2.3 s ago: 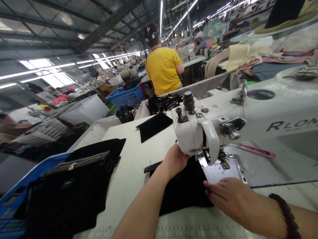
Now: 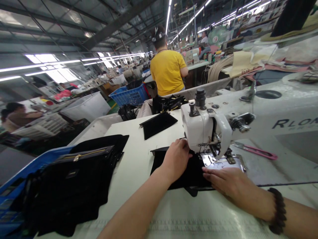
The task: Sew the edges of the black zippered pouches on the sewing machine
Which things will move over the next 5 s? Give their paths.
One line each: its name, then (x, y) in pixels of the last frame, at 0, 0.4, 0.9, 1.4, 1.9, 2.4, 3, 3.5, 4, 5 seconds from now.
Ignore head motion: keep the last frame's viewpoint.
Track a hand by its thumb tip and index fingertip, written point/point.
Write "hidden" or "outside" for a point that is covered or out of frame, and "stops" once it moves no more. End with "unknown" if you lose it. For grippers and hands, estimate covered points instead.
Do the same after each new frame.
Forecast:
black zippered pouch: (178, 169) (176, 167) (178, 167) (178, 166) (177, 157) (176, 155) (177, 154) (177, 154) (176, 151) (172, 147)
left hand: (193, 155)/(193, 151) (196, 173)/(201, 174) (204, 181)/(209, 177) (203, 186)/(208, 179) (200, 174)/(203, 169) (200, 169)/(200, 169) (201, 170)/(205, 170) (202, 172)/(203, 172) (201, 169)/(201, 171) (197, 157)/(199, 159)
right hand: (212, 177)/(203, 177) (221, 183)/(213, 186) (214, 185)/(215, 195) (214, 191)/(217, 197) (206, 178)/(208, 185) (206, 177)/(208, 181) (209, 180)/(207, 181) (212, 178)/(207, 174) (209, 175)/(204, 171) (210, 176)/(205, 171)

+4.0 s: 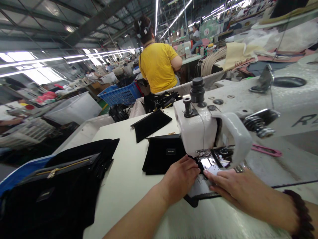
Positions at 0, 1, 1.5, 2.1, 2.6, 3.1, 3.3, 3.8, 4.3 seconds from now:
black zippered pouch: (172, 155) (168, 150) (171, 204) (203, 219) (203, 226) (196, 233) (198, 228) (199, 229) (194, 218)
left hand: (201, 174)/(201, 175) (196, 159)/(198, 161) (200, 180)/(199, 181) (179, 216)/(181, 191) outside (161, 229)/(164, 205) (164, 233)/(166, 208) outside/(172, 226) outside/(216, 235)
right hand: (211, 181)/(205, 175) (211, 182)/(205, 175) (212, 184)/(205, 177) (219, 204)/(214, 203) outside outside (210, 225)/(201, 195) (200, 231)/(197, 188) unknown

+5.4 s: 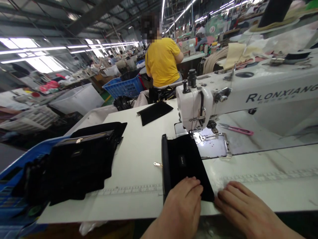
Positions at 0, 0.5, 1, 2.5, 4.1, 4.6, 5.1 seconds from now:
black zippered pouch: (186, 168) (187, 170) (186, 169) (180, 142) (174, 124) (165, 134) (169, 155)
left hand: (200, 195)/(208, 189) (203, 199)/(210, 193) (205, 199)/(208, 193) (193, 161)/(195, 157) (186, 139)/(186, 137) (186, 142)/(187, 138) (187, 153)/(187, 155)
right hand: (232, 208)/(212, 205) (229, 212)/(217, 209) (226, 201)/(220, 198) (204, 158)/(200, 163) (199, 147)/(196, 149) (210, 124)/(217, 133) (206, 132)/(212, 141)

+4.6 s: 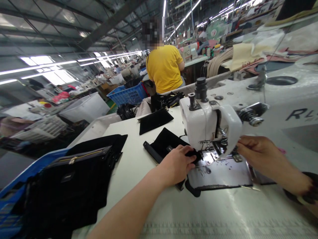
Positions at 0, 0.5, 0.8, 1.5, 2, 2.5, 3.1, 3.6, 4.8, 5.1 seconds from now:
black zippered pouch: (170, 151) (175, 178) (182, 189) (184, 189) (185, 189) (184, 184) (182, 182) (179, 169) (176, 155) (176, 153)
left hand: (196, 163)/(197, 156) (199, 178)/(198, 178) (207, 187)/(205, 180) (202, 179)/(203, 165) (210, 185)/(209, 172) (227, 217)/(211, 184) (220, 206)/(218, 189) (209, 186)/(209, 172) (200, 173)/(201, 170) (200, 170)/(201, 167)
right hand: (227, 143)/(238, 156) (222, 154)/(232, 165) (215, 184)/(212, 184) (221, 182)/(209, 181) (228, 197)/(220, 200) (244, 196)/(219, 187) (241, 207)/(224, 207) (231, 183)/(214, 180) (227, 161)/(213, 167) (218, 157)/(207, 164)

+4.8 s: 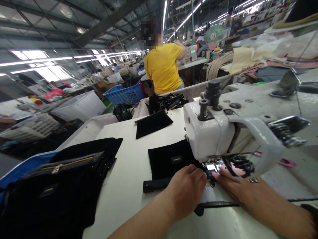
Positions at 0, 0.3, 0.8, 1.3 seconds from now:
left hand: (203, 186)/(204, 182) (203, 182)/(204, 179) stops
right hand: (236, 176)/(218, 181) (227, 173)/(212, 178) (226, 173)/(210, 175) (228, 170)/(212, 176)

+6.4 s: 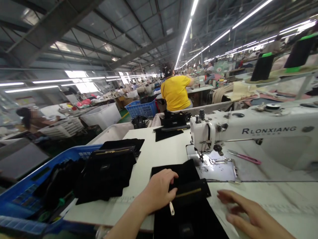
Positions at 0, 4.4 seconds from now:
black zippered pouch: (185, 209) (202, 205)
left hand: (174, 189)/(178, 179) (175, 201)/(173, 192)

